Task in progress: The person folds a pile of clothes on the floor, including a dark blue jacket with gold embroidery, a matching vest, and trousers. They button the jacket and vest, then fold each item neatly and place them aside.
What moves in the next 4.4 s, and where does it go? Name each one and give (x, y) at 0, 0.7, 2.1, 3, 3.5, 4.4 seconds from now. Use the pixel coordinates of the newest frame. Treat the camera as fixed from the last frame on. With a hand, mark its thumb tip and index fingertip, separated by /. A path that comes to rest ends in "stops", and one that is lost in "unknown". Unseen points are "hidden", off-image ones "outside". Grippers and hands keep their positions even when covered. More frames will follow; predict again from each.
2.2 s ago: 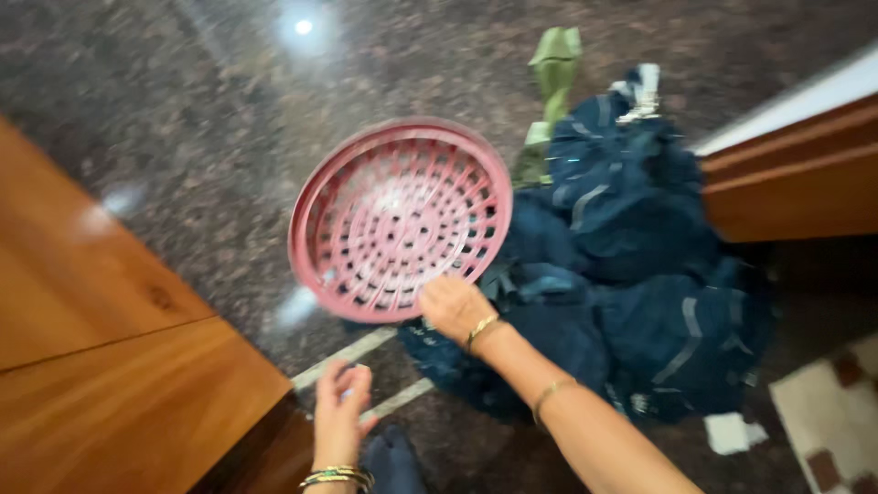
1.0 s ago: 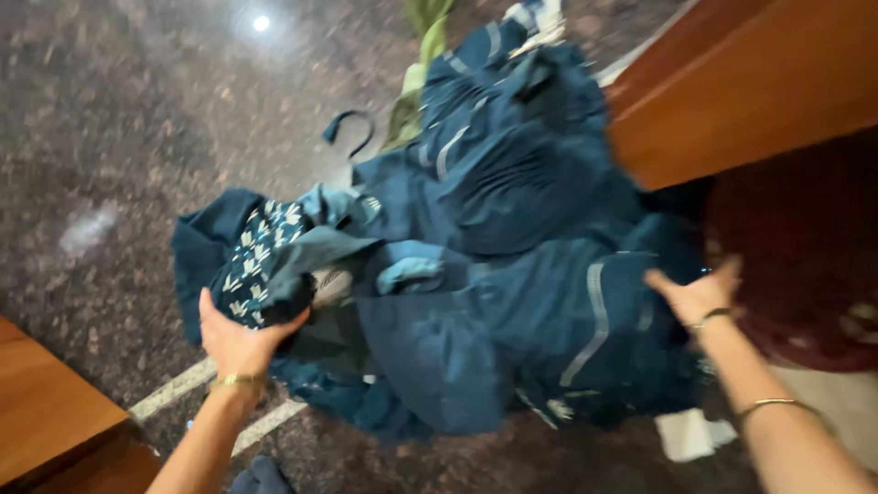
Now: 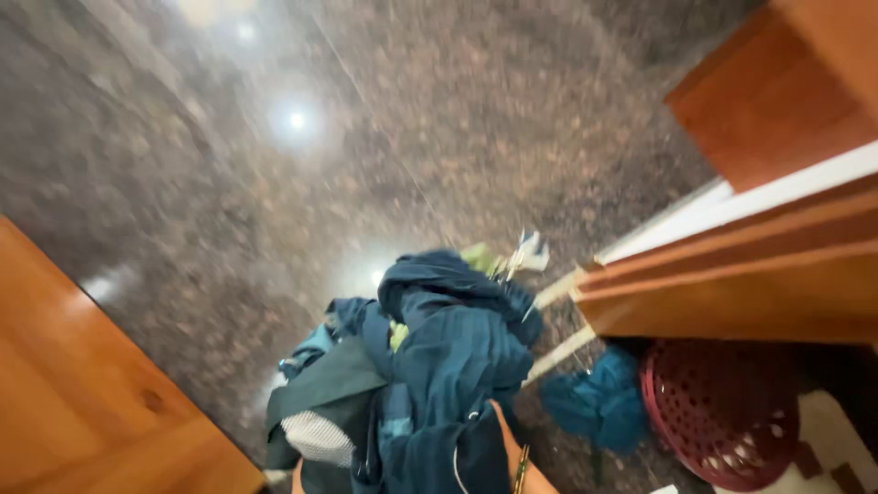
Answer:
pile of dark blue and green clothes: (412, 377) (473, 142) (417, 141) stops
crumpled teal garment with white tag: (597, 402) hidden (594, 493) (583, 127) outside outside
left hand: (372, 346)/(390, 353) (454, 193)/(427, 163) (601, 466)/(629, 463) (629, 99)/(634, 86) outside (501, 8)/(488, 18)
right hand: (527, 260)/(561, 231) (587, 193)/(624, 155) outside (584, 137)/(586, 113) outside outside

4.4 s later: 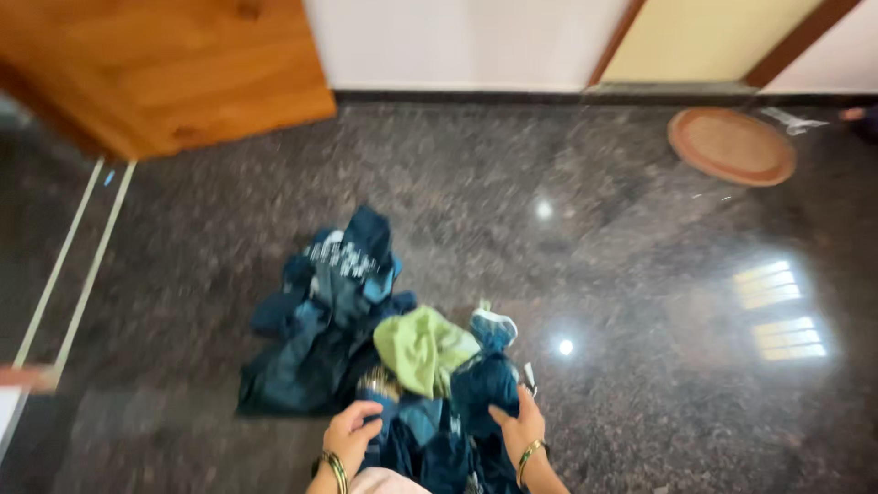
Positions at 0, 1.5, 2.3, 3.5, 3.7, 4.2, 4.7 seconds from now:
crumpled teal garment with white tag: (486, 377) (461, 333) stops
dark blue jacket with gold embroidery: (409, 423) (418, 366) (433, 381) (463, 367) (453, 385) (460, 361) (449, 379)
left hand: (376, 429)/(376, 414) (399, 342)/(409, 333) (432, 359)/(443, 350) (411, 336)/(394, 314) (404, 363)/(381, 347) (409, 341)/(408, 341) (414, 362)/(411, 351)
right hand: (489, 403)/(515, 381) (445, 364)/(452, 340) (465, 393)/(490, 373) (494, 385)/(506, 381) (485, 397)/(489, 384) (513, 367)/(526, 357) (489, 359)/(490, 350)

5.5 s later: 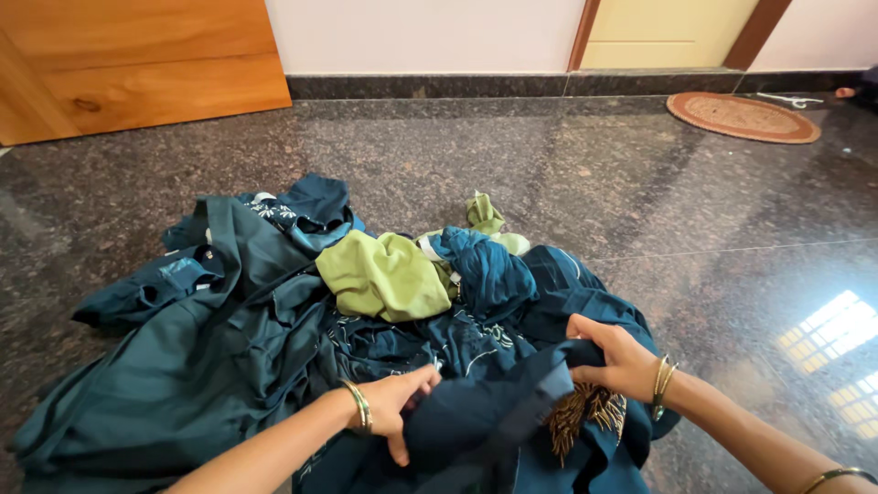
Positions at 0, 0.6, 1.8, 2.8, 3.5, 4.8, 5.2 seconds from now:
dark blue jacket with gold embroidery: (508, 419) (512, 417) (450, 418) (471, 426) (556, 385) outside outside
left hand: (403, 465)/(441, 394) (403, 442)/(418, 406) (328, 433)/(317, 419) (454, 461)/(411, 411) (449, 300)/(459, 306) outside (706, 484)/(727, 487)
right hand: (571, 377)/(580, 348) (635, 379)/(633, 353) outside outside/(498, 479) (701, 401)/(673, 408) outside outside

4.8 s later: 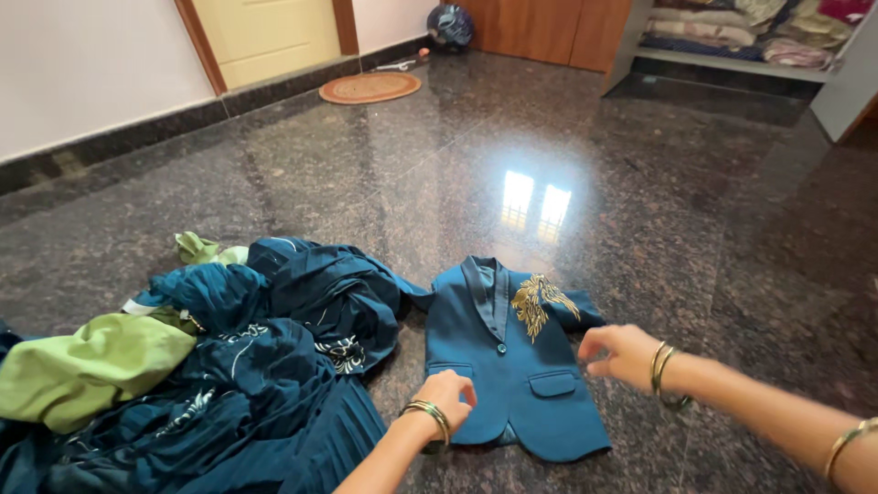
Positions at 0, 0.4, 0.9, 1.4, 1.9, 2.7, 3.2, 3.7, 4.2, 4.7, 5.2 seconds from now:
dark blue jacket with gold embroidery: (505, 357) (505, 357) (514, 347) (519, 351) (517, 332) (516, 343) (511, 341) (516, 347) stops
left hand: (459, 408)/(466, 404) (443, 335)/(453, 326) (533, 328)/(527, 298) (435, 298)/(438, 285) (412, 274)/(414, 262) (508, 353)/(503, 339) (509, 343)/(507, 335) (516, 344)/(514, 343) (509, 352)/(507, 352) (516, 345)/(513, 343) (516, 342)/(513, 340)
right hand: (589, 371)/(582, 355) (611, 336)/(618, 317) (653, 318)/(665, 306) (527, 275)/(543, 252) (546, 251)/(551, 236) (517, 337)/(528, 339) (529, 341)/(531, 334) (535, 352)/(544, 338) (511, 358)/(526, 341) (524, 350)/(530, 356) (524, 343)/(527, 350)

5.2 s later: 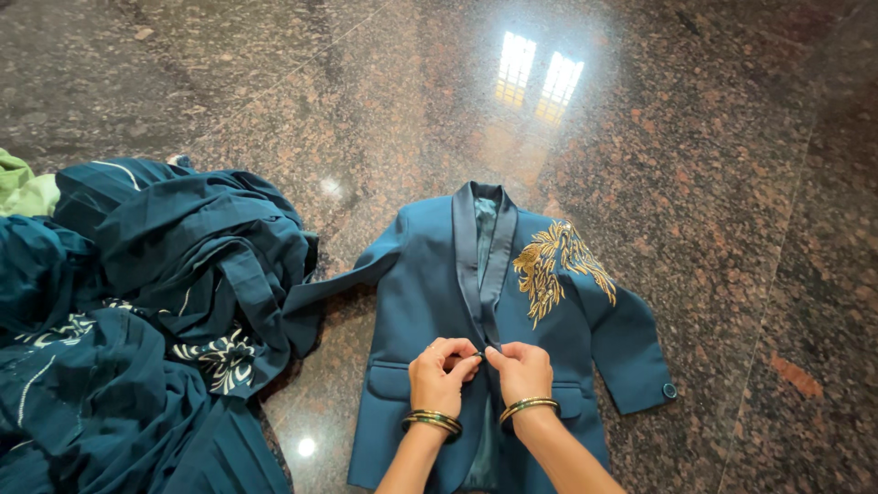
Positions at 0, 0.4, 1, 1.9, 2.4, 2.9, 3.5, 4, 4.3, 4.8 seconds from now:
left hand: (476, 356)/(472, 353) (474, 351)/(469, 347) (487, 349)/(472, 345) (471, 339)/(452, 330) (470, 345)/(434, 327) (476, 350)/(442, 333) (474, 353)/(462, 337) (470, 328)/(465, 332) (482, 331)/(470, 333) (440, 375)/(438, 323)
right hand: (489, 349)/(493, 355) (496, 352)/(489, 354) (487, 357)/(488, 353) (490, 337)/(492, 340) (485, 331)/(496, 341) (484, 343)/(486, 332) (489, 352)/(492, 332) (482, 356)/(490, 334) (487, 346)/(494, 337) (513, 343)/(531, 299)

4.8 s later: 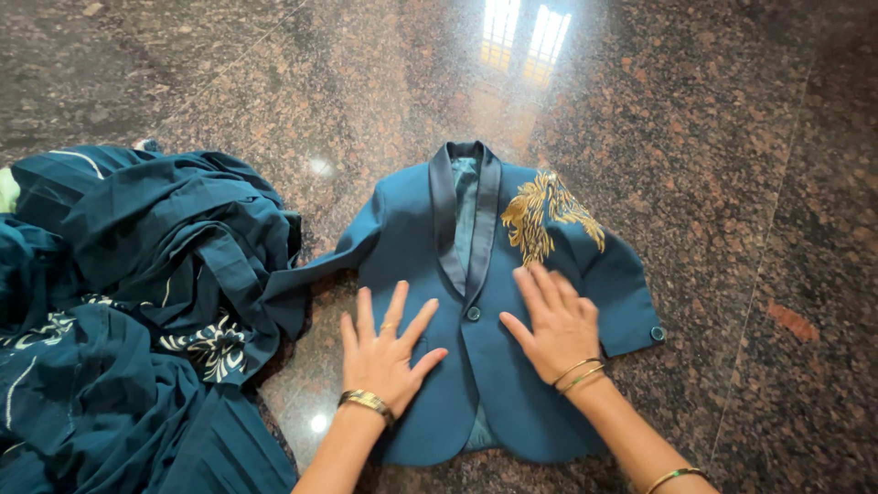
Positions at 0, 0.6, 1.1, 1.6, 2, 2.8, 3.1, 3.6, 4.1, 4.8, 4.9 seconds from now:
dark blue jacket with gold embroidery: (473, 305) (466, 313) (489, 293) (499, 288) (501, 294) (488, 170) (490, 154) (545, 153) (510, 163) (498, 194) (489, 192)
left hand: (436, 354)/(430, 302) (335, 272)/(328, 252) (362, 243)/(329, 258) (410, 223)/(380, 205) (429, 213)/(398, 201) (514, 110)/(449, 81) (474, 192)/(459, 33) (427, 384)/(398, 172) (366, 218)/(364, 184) (449, 316)/(418, 197) (444, 267)/(397, 196)
right hand: (508, 317)/(524, 271) (567, 270)/(580, 248) (650, 205)/(656, 218) (605, 224)/(607, 215) (576, 205)/(577, 197) (472, 205)/(508, 128) (549, 129)/outside outside outside outside outside

